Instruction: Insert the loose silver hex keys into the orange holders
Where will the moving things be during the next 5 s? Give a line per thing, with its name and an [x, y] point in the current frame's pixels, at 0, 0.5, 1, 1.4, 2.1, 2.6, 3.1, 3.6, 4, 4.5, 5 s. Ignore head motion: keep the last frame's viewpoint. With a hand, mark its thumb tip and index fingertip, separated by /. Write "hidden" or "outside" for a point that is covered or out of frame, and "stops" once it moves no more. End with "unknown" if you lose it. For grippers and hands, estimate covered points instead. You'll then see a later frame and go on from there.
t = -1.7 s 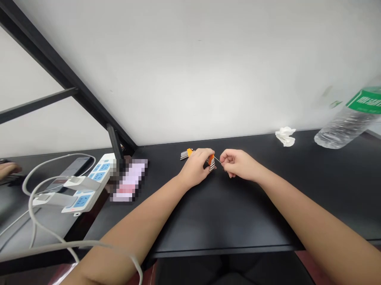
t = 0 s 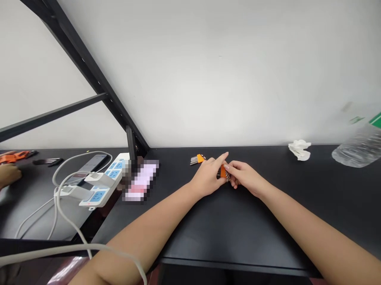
orange hex key holder: [223, 171] [225, 170] [219, 166] [219, 166] [220, 167] [218, 165] [217, 163] [221, 166] [217, 164] [217, 164] [220, 167]
largest silver hex key: hidden hidden hidden hidden hidden [228, 165] [235, 158] [230, 178] stops
left hand: [223, 176]/[230, 154] [227, 176]/[231, 159] [222, 168]/[221, 169] [221, 166]/[224, 167] [222, 166]/[226, 167] [221, 165]/[223, 165] [219, 165]/[219, 166] [225, 167]/[222, 168] [220, 166]/[219, 167] [220, 166]/[218, 168] [225, 169]/[222, 169]
right hand: [223, 164]/[228, 173] [225, 169]/[226, 178] [225, 170]/[227, 168] [229, 165]/[228, 163] [229, 165]/[226, 161] [230, 163]/[228, 161] [242, 160]/[239, 158] [234, 166]/[233, 166] [242, 163]/[237, 159] [240, 171]/[234, 169] [231, 171]/[227, 168]

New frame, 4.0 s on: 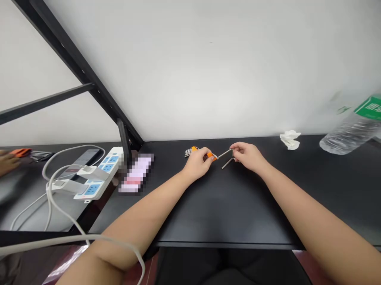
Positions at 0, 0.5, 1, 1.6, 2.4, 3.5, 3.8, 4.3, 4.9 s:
long silver hex key: [225, 154] [224, 162] [221, 167] stops
medium-long silver hex key: hidden hidden [219, 159] [226, 156] hidden [222, 166] stops
left hand: [213, 157]/[212, 159] [213, 158]/[211, 159] [217, 160]/[215, 161] [213, 158]/[211, 160] [217, 160]/[215, 161] [216, 160]/[215, 161] [220, 163]/[216, 163] [219, 160]/[216, 162] [220, 160]/[216, 161]
right hand: [234, 154]/[230, 151] [233, 162]/[227, 161] [224, 162]/[220, 160] [234, 158]/[228, 154] [224, 161]/[219, 156] [229, 161]/[224, 160] [223, 162]/[218, 162] stops

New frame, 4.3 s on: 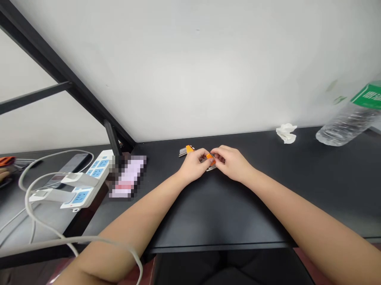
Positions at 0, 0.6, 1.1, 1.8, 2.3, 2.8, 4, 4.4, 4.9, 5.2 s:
short silver hex key: [213, 157] [214, 156] [221, 150] [218, 163] hidden hidden [219, 163] stops
thin silver hex key: hidden hidden hidden hidden hidden [217, 152] [229, 150] [234, 150] hidden hidden
thin silver hex key: hidden hidden hidden hidden hidden [219, 155] [225, 154] [226, 154] [224, 155] [225, 150]
left hand: [214, 159]/[211, 161] [214, 158]/[210, 160] [209, 157]/[208, 158] [209, 157]/[208, 159] [215, 161]/[212, 163] [211, 159]/[210, 162] [208, 158]/[207, 161] [206, 156]/[205, 158] stops
right hand: [217, 159]/[212, 159] [217, 158]/[213, 158] [230, 152]/[223, 149] [229, 160]/[223, 162] [218, 159]/[213, 160] [227, 153]/[223, 152] [236, 154]/[235, 156] [239, 154]/[240, 157] [228, 151]/[234, 154] [230, 151]/[229, 154]

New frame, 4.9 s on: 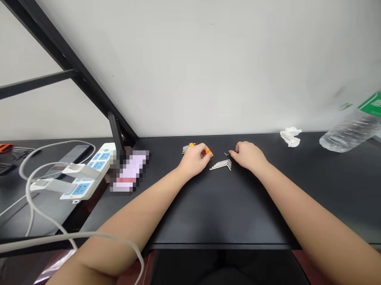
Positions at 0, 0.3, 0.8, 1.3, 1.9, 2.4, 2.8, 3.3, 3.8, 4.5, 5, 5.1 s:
largest silver hex key: [220, 167] [220, 167] [220, 167] [220, 167] [220, 167] [216, 171] [224, 153] [221, 155] [218, 159] [214, 152] hidden hidden
long silver hex key: [220, 165] [220, 165] [220, 165] [220, 165] [220, 165] [220, 165] [220, 165] [220, 165] [220, 165] [219, 167] [222, 154] [222, 153]
thin silver hex key: [227, 154] [229, 150] [223, 161] hidden hidden hidden hidden hidden hidden hidden hidden hidden
left hand: [210, 154]/[209, 156] [209, 155]/[209, 156] [210, 155]/[209, 156] [211, 155]/[210, 157] [210, 155]/[210, 157] [210, 151]/[209, 151] [212, 151]/[208, 149] [216, 154]/[212, 152] [219, 158]/[216, 155] [213, 152]/[211, 147] [216, 155]/[214, 151] [216, 155]/[214, 151]
right hand: [232, 151]/[238, 154] [233, 151]/[232, 154] [230, 161]/[223, 162] [236, 158]/[229, 158] [233, 164]/[233, 166] [229, 170]/[229, 173] [233, 157]/[231, 159] [231, 155]/[227, 157] [219, 165]/[220, 160] [230, 171]/[229, 172] [231, 157]/[227, 159] [232, 156]/[227, 157]

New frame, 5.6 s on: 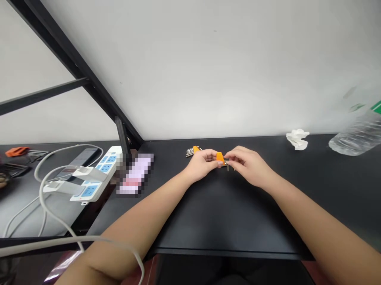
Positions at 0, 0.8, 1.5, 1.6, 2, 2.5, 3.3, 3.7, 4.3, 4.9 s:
orange hex key holder: [220, 158] [219, 157] [220, 159] [216, 154] [211, 149] [212, 151] [219, 158] [219, 157] [217, 155] [209, 147]
medium-long silver hex key: [224, 167] [224, 167] [224, 167] [224, 167] [224, 167] [224, 167] [229, 161] [224, 161] [220, 159] hidden
left hand: [227, 164]/[223, 160] [226, 163]/[222, 160] [224, 163]/[222, 160] [222, 159]/[219, 157] [218, 152]/[214, 151] [217, 153]/[215, 152] [225, 163]/[224, 162] [223, 160]/[224, 160] [223, 158]/[221, 157] [215, 148]/[213, 152]
right hand: [230, 161]/[225, 162] [226, 164]/[233, 170] [226, 161]/[230, 168] [230, 163]/[230, 167] [234, 167]/[231, 169] [234, 166]/[232, 170] [232, 162]/[234, 166] [223, 161]/[228, 164] [221, 163]/[221, 164] [225, 164]/[223, 160]

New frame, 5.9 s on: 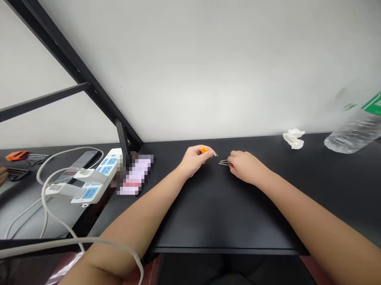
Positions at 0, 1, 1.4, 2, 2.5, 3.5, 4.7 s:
orange hex key holder: [205, 150] [214, 157] [217, 162] [211, 152] [212, 155] [215, 158] [222, 163]
left hand: [215, 151]/[214, 154] [220, 162]/[220, 161] [224, 169]/[223, 170] [218, 157]/[216, 155] [218, 159]/[212, 157] [221, 163]/[212, 163] [227, 167]/[219, 167]
right hand: [233, 164]/[234, 168] [231, 160]/[229, 163] [220, 165]/[223, 166] [235, 163]/[233, 165] [233, 167]/[233, 167] [231, 159]/[230, 165] [223, 164]/[225, 165]

